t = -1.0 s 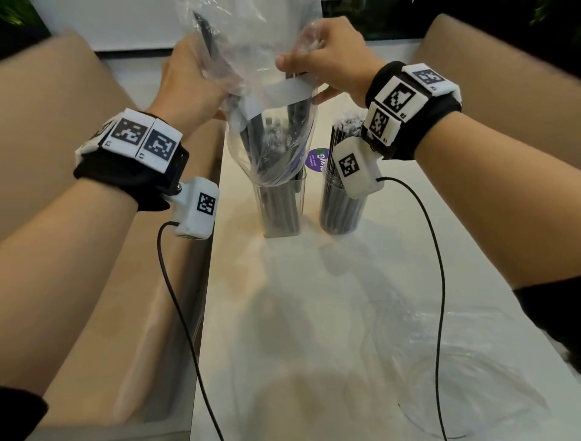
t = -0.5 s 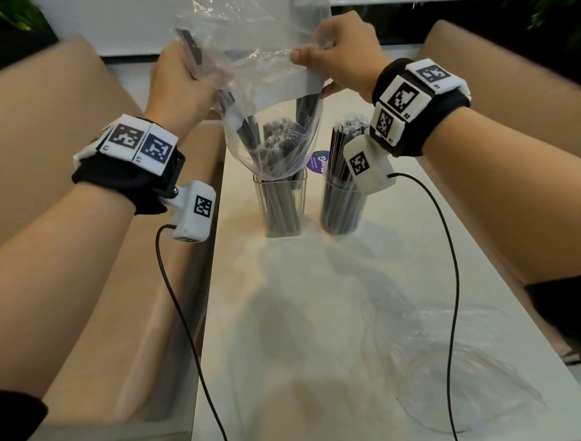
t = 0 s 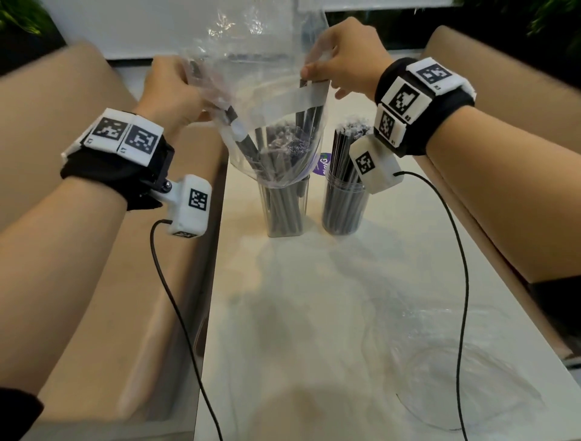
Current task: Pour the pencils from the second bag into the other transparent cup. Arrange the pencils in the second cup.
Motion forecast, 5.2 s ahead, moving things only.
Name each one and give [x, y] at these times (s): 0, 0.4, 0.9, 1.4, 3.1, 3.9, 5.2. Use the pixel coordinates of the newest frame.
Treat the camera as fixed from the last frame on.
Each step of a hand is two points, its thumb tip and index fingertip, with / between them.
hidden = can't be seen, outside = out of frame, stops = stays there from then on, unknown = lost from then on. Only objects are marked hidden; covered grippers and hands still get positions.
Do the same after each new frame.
clear plastic zip bag: [268, 95] [273, 103] [277, 89] [277, 57] [292, 308] stops
left hand: [228, 94]/[222, 78] [228, 111]/[224, 86] [235, 95]/[219, 47] [207, 33]/[198, 27] unknown
right hand: [301, 65]/[311, 57] [315, 78]/[318, 74] [323, 50]/[330, 55] outside/[343, 4] unknown

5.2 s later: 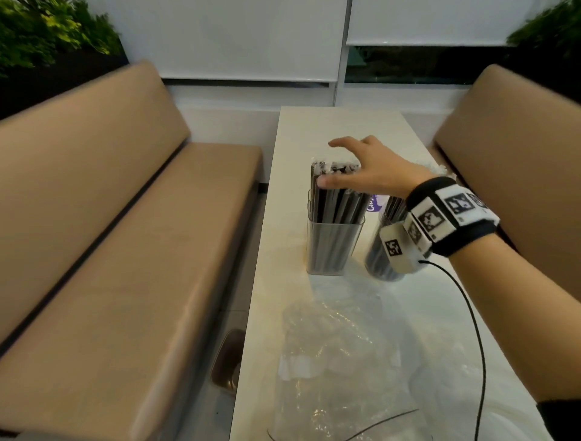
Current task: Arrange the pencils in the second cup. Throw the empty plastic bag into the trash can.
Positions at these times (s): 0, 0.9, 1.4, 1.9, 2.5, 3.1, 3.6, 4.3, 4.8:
clear plastic zip bag: [343, 368] [343, 368] [343, 368] [343, 368] [343, 368] [343, 368] [328, 363] [334, 372] [389, 348]
clear plastic zip bag: [472, 400] [472, 400] [472, 400] [472, 400] [475, 405] [476, 256] [317, 341] [321, 333] [356, 304]

